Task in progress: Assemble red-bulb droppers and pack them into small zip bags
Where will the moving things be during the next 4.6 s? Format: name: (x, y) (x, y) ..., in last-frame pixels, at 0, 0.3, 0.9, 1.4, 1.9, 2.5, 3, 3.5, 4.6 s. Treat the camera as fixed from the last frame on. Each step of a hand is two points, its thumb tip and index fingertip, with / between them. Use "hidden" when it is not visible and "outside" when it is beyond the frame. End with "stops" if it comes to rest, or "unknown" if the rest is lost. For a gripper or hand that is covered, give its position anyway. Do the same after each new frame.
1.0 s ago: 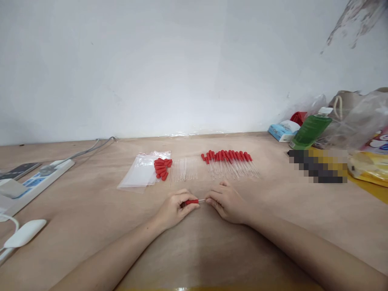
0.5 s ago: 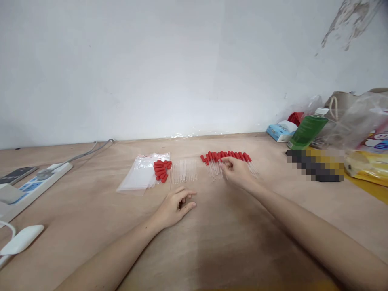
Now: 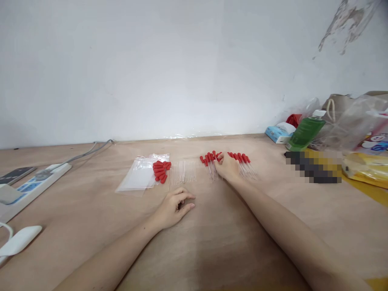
red rubber bulb: hidden hidden hidden hidden (166, 162) (167, 162) (182, 181) (189, 192) (192, 205)
clear glass dropper tube: hidden hidden (195, 172) (220, 181) (219, 182) (220, 183) (215, 181) (202, 192) (203, 202)
left hand: (193, 204)/(197, 200) (193, 204)/(197, 200) (193, 205)/(198, 201) (164, 158)/(165, 159) (167, 161)/(165, 164) (166, 162)/(165, 161) (182, 182)/(186, 179) (192, 195)/(194, 191) (198, 205)/(198, 206)
right hand: (217, 160)/(219, 159) (206, 163)/(207, 165) (195, 168)/(197, 169) (222, 183)/(221, 185) (222, 187)/(217, 182) (222, 187)/(216, 181) (219, 185)/(213, 182) (209, 194)/(204, 193) (204, 201)/(205, 205)

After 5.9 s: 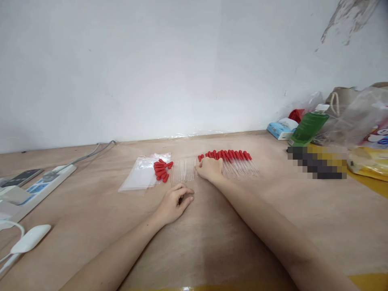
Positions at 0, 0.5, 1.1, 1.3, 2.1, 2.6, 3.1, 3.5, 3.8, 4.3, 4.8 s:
red rubber bulb: hidden (165, 166) (168, 161) (183, 172) (189, 190) (191, 199) (191, 200) (191, 200) (192, 199) (211, 152) (212, 153)
clear glass dropper tube: (196, 170) (203, 161) (213, 174) (212, 175) (203, 189) (204, 195) (203, 196) (203, 196) (204, 196) (215, 163) hidden
left hand: (192, 197)/(196, 195) (170, 166)/(170, 166) (170, 161)/(171, 161) (183, 174)/(183, 168) (193, 192)/(196, 192) (197, 199)/(199, 200) (198, 200)/(199, 202) (199, 200)/(200, 202) (199, 201)/(201, 197) stops
right hand: (198, 165)/(202, 168) (205, 164)/(206, 168) (215, 178)/(213, 174) (217, 178)/(212, 175) (212, 192)/(210, 195) (212, 193)/(209, 197) (206, 195)/(208, 202) (204, 195)/(209, 204) (207, 198)/(209, 203) (214, 160)/(215, 160) (201, 166)/(204, 169)

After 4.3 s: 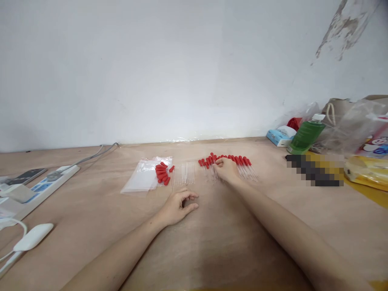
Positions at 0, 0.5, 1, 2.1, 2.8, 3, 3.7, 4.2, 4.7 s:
red rubber bulb: (172, 169) (172, 169) (172, 170) (197, 193) (192, 194) (192, 196) (195, 205) (194, 199) (196, 201)
clear glass dropper tube: hidden hidden (194, 173) (208, 190) (205, 196) (205, 197) (206, 202) stops
left hand: (198, 205)/(199, 198) (197, 205)/(200, 199) (175, 173)/(175, 173) (196, 197)/(199, 192) (197, 197)/(197, 194) (196, 197)/(198, 198) (201, 206)/(203, 207) (198, 201)/(202, 201) (198, 202)/(200, 209)
right hand: (215, 164)/(216, 164) (202, 170)/(204, 173) (195, 172)/(199, 172) (215, 195)/(211, 194) (211, 202)/(207, 199) (213, 201)/(205, 200) (215, 201)/(209, 203) (211, 196)/(208, 200) (214, 200)/(212, 203)

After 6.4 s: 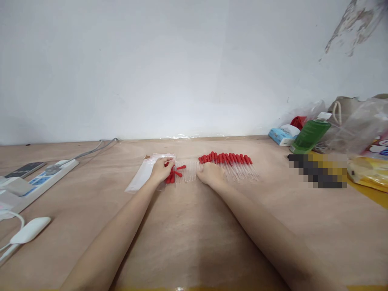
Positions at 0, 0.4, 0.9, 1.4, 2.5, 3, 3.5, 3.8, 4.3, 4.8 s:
red rubber bulb: (181, 167) (180, 159) (192, 185) (194, 192) (193, 199) (194, 203) (208, 172) (222, 153) hidden hidden
clear glass dropper tube: (198, 171) (205, 166) (216, 177) (207, 190) (207, 197) (206, 201) (220, 177) (227, 164) hidden hidden
left hand: (175, 161)/(175, 161) (183, 162)/(184, 158) (192, 180)/(192, 178) (197, 193)/(194, 188) (199, 200)/(200, 201) (200, 205)/(201, 205) (196, 196)/(194, 186) (198, 203)/(199, 197) (198, 203)/(199, 200) (183, 183)/(187, 178)
right hand: (201, 172)/(204, 172) (206, 170)/(208, 174) (224, 183)/(217, 178) (215, 194)/(211, 193) (215, 196)/(210, 198) (211, 201)/(206, 203) (224, 179)/(220, 181) (227, 160)/(227, 166) (212, 163)/(215, 167) (201, 169)/(203, 174)

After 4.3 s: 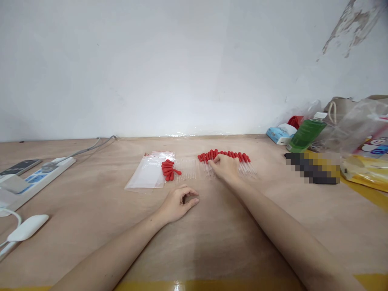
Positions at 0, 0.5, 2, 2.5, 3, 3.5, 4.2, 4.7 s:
red rubber bulb: (178, 172) hidden (190, 188) (191, 193) (192, 198) (194, 197) hidden hidden
clear glass dropper tube: hidden (197, 169) (204, 189) (204, 193) (205, 197) (205, 197) hidden hidden
left hand: (197, 200)/(198, 197) (183, 180)/(186, 176) (194, 191)/(191, 185) (196, 195)/(197, 194) (198, 201)/(199, 202) (198, 199)/(201, 194) (193, 197)/(195, 194) (193, 197)/(195, 194)
right hand: (211, 161)/(214, 165) (200, 167)/(202, 172) (213, 193)/(208, 192) (212, 196)/(207, 197) (212, 196)/(209, 200) (211, 199)/(211, 204) (202, 161)/(205, 166) (200, 162)/(205, 165)

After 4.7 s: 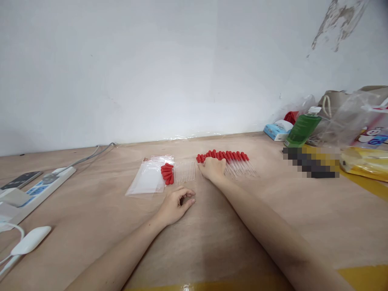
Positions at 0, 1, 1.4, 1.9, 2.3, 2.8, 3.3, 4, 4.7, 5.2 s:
red rubber bulb: hidden (165, 163) (166, 154) (192, 186) (192, 189) (194, 198) (194, 202) (198, 194) hidden hidden
clear glass dropper tube: hidden (197, 162) (208, 153) (208, 184) (205, 189) (206, 195) (206, 199) (209, 196) hidden hidden
left hand: (193, 199)/(196, 196) (171, 165)/(166, 165) (168, 155)/(167, 153) (196, 191)/(194, 184) (197, 193)/(198, 189) (200, 199)/(202, 199) (202, 203)/(203, 204) (197, 196)/(196, 184) (197, 199)/(199, 197) (198, 199)/(200, 199)
right hand: (199, 163)/(204, 166) (197, 163)/(199, 167) (208, 159)/(206, 156) (216, 188)/(211, 186) (213, 192)/(209, 192) (214, 194)/(208, 195) (211, 198)/(211, 202) (212, 194)/(215, 200) (210, 160)/(212, 165) (195, 168)/(198, 171)

